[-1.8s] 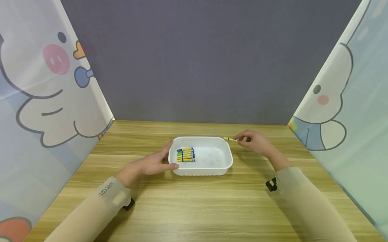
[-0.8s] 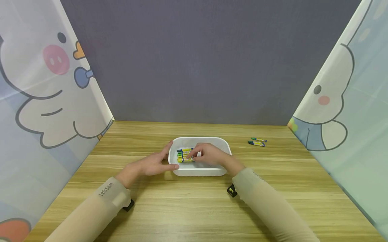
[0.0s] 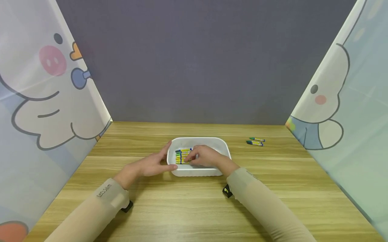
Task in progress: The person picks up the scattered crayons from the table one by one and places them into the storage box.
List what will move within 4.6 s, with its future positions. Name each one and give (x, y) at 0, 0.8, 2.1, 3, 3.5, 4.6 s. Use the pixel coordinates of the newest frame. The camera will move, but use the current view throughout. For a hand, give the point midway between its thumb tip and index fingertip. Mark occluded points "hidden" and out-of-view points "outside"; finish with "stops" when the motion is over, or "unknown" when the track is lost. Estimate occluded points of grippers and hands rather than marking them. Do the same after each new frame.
dark blue crayon: (255, 143) hidden (254, 143) (237, 138) (208, 142) (184, 164)
right hand: (186, 166) (227, 140) (261, 145) (243, 140) (213, 144) (187, 167)

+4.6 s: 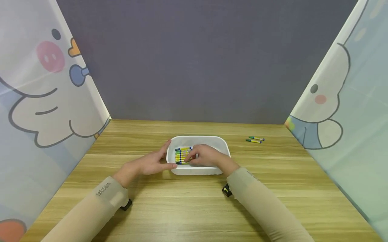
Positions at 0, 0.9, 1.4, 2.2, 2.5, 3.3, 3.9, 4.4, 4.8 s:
teal crayon: (253, 141) (253, 141) (253, 141) (254, 141) (254, 140) (245, 137) (208, 139) (199, 145) (202, 149)
right hand: (186, 166) (222, 137) (257, 138) (259, 143) (259, 143) (248, 139) (212, 141) (201, 148) (202, 150)

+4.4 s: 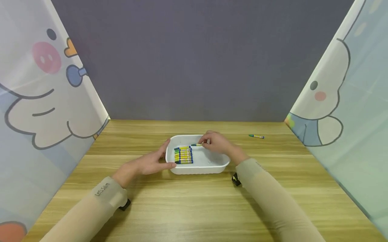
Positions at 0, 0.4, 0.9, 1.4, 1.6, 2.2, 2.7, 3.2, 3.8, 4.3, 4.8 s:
green crayon: (256, 136) (256, 136) (256, 136) (256, 136) (256, 136) (256, 136) (255, 135) (251, 133) (221, 134) (202, 146) (200, 151)
right hand: (200, 147) (202, 149) (201, 149) (203, 140) (218, 132) (258, 130) (263, 138) (258, 136) (228, 136) (206, 148) (203, 154)

